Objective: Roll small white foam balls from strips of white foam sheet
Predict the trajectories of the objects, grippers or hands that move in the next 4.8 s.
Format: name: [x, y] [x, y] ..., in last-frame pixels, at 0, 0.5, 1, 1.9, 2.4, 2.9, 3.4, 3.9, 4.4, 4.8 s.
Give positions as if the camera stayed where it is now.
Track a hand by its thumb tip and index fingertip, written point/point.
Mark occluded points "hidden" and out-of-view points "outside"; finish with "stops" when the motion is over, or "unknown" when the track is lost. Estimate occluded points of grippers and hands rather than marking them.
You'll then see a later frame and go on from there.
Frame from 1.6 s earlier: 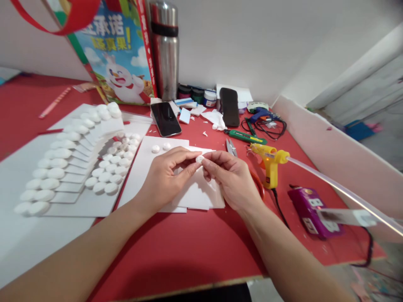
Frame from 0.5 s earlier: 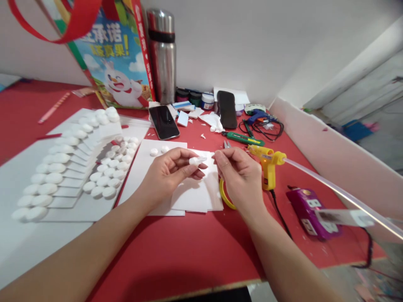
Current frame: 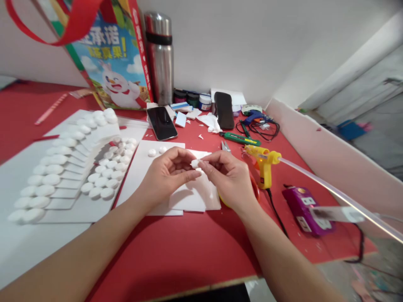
small white foam ball: [195, 164] [194, 161] [195, 159] [201, 169] [204, 173] [208, 176] [206, 173] stops
scissors with yellow and red handles: [228, 154] [232, 169] [250, 181] [220, 194] [222, 202] [254, 193] [246, 196] [233, 199] [224, 195] [225, 197]
left hand: [201, 171]/[193, 162] [195, 163]/[190, 156] [192, 162]/[191, 156] [200, 173]/[201, 166] [200, 178]/[204, 173] [205, 180]/[207, 171] [201, 176]/[202, 167] [205, 174]/[202, 167] [211, 177]/[204, 169] [206, 175]/[203, 168]
right hand: [198, 163]/[201, 165] [234, 185]/[238, 181] [239, 209]/[244, 180] [199, 231]/[220, 188] [208, 224]/[221, 191] [242, 201]/[242, 193] [229, 211]/[239, 189] [211, 228]/[232, 189] [204, 213]/[226, 184] [215, 206]/[226, 190]

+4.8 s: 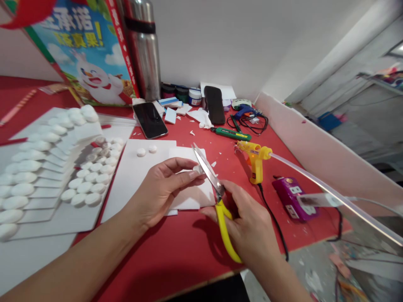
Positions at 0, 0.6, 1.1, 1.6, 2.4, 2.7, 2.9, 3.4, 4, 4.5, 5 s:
small white foam ball: [198, 170] [196, 171] [198, 171] [198, 171] [198, 172] [195, 169] [194, 170] [186, 162] [190, 161] [189, 164] [187, 160]
scissors with yellow and red handles: [219, 193] [225, 194] [219, 195] [219, 196] [228, 189] [231, 171] [227, 167] [223, 175] stops
left hand: [199, 172]/[196, 165] [196, 172]/[196, 163] [198, 176]/[196, 166] [196, 174]/[197, 168] [198, 174]/[198, 168] [192, 171]/[195, 163] [192, 169]/[193, 162] [192, 167]/[189, 151] [192, 166]/[191, 152] [191, 167]/[188, 158] [189, 161]/[188, 154]
right hand: [209, 203]/[219, 186] [201, 225]/[222, 180] [198, 220]/[217, 181] [204, 212]/[218, 185] [215, 198]/[224, 188] [230, 179]/[235, 175] [227, 176]/[232, 174] [207, 158]/[209, 168] [191, 164]/[193, 161] [192, 169]/[194, 165] [193, 160]/[193, 158]

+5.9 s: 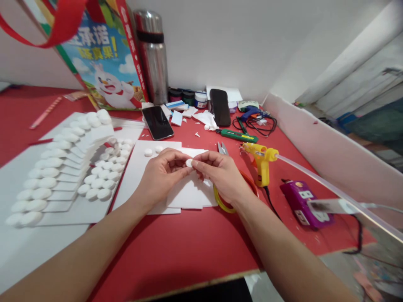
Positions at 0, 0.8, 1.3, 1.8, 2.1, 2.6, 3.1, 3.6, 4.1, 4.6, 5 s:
scissors with yellow and red handles: [227, 174] [227, 174] [227, 174] [237, 161] [216, 175] [207, 177] [207, 179] [222, 173] [207, 177] [208, 181] [226, 172]
left hand: [193, 167]/[191, 160] [186, 159]/[189, 161] [186, 161]/[186, 154] [187, 160]/[186, 154] [190, 162]/[187, 156] [191, 163]/[188, 157] [192, 166]/[191, 160] [187, 160]/[190, 161] [189, 165]/[187, 167] [187, 170]/[187, 170] [189, 164]/[191, 169]
right hand: [189, 163]/[194, 163] [195, 159]/[194, 156] [227, 173]/[236, 171] [237, 180]/[236, 169] [205, 205]/[219, 171] [199, 205]/[210, 173] [202, 199]/[211, 176] [210, 195]/[222, 169] [199, 199]/[210, 172] [204, 197]/[211, 176] [221, 183]/[228, 176]

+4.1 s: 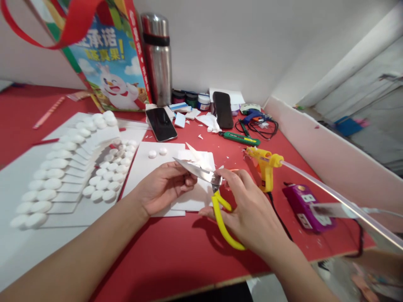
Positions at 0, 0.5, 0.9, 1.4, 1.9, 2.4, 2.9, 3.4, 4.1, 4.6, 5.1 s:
small white foam ball: [195, 170] [195, 169] [196, 168] [164, 153] [151, 165] [164, 163] [184, 170] [155, 162] [154, 162] [154, 162] hidden
scissors with yellow and red handles: [216, 181] [217, 185] [233, 176] [228, 165] [232, 165] stops
thin white foam sheet: hidden hidden hidden hidden hidden hidden hidden [193, 180] [199, 178] [200, 173] [192, 174]
stack of white foam sheets: [195, 190] [195, 190] [195, 190] [195, 190] [195, 190] [195, 190] [195, 190] [195, 190] [206, 181] [205, 175] [196, 175]
left hand: [196, 169]/[194, 170] [194, 173]/[194, 173] [196, 167]/[198, 172] [170, 159]/[173, 154] [152, 166]/[154, 166] [169, 169]/[166, 160] [189, 173]/[188, 168] [153, 163]/[158, 162] [195, 207]/[196, 177] [202, 198]/[196, 176] [177, 159]/[186, 156]
right hand: [205, 202]/[216, 175] [209, 200]/[216, 179] [225, 186]/[232, 179] [229, 175]/[237, 175] [212, 177]/[223, 176] [182, 174]/[178, 164] [192, 171]/[189, 175] [236, 151]/[229, 155] [205, 210]/[203, 158] [215, 168]/[213, 154] [204, 179]/[202, 179]

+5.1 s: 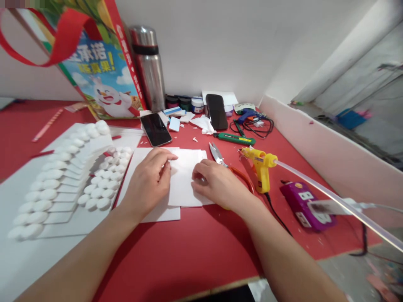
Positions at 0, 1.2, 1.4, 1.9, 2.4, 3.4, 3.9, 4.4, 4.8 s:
thin white foam sheet: [187, 177] [185, 180] [220, 139] [210, 172] [196, 191] [185, 183] [186, 185] [194, 181] [194, 172]
left hand: [168, 163]/[178, 159] [154, 157]/[163, 145] [160, 158]/[167, 146] [168, 148]/[178, 148] [183, 171]/[182, 151] [181, 165]/[178, 162] [182, 167]/[181, 164] [181, 164]/[178, 169] [174, 160]/[176, 157]
right hand: [198, 181]/[196, 181] [193, 177]/[195, 182] [239, 139]/[241, 144] [225, 151]/[224, 152] [217, 135]/[206, 165] [206, 143]/[206, 158] [200, 157]/[202, 156] [192, 169]/[188, 167] [198, 166]/[192, 153]

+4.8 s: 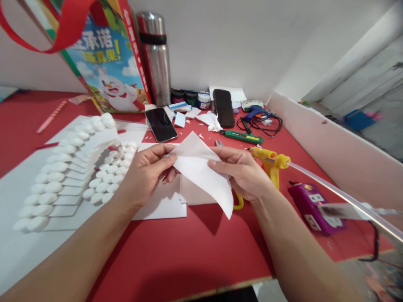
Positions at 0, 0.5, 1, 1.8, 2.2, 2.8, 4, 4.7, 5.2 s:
thin white foam sheet: [201, 170] [203, 173] [203, 175] [206, 178] [204, 175] [211, 199] [222, 199] [227, 196] [223, 203]
left hand: [182, 158]/[184, 154] [178, 157]/[183, 150] [174, 153]/[184, 155] [187, 167]/[193, 160] [174, 162]/[181, 162] [181, 179]/[187, 188] [194, 176]/[189, 190] [193, 180]/[191, 187] [191, 170]/[193, 194]
right hand: [208, 164]/[201, 150] [213, 158]/[207, 152] [215, 161]/[208, 162] [205, 172]/[210, 165] [218, 170]/[219, 161] [213, 158]/[209, 163] [189, 181]/[195, 192] [202, 175]/[207, 182] [200, 179]/[202, 188]

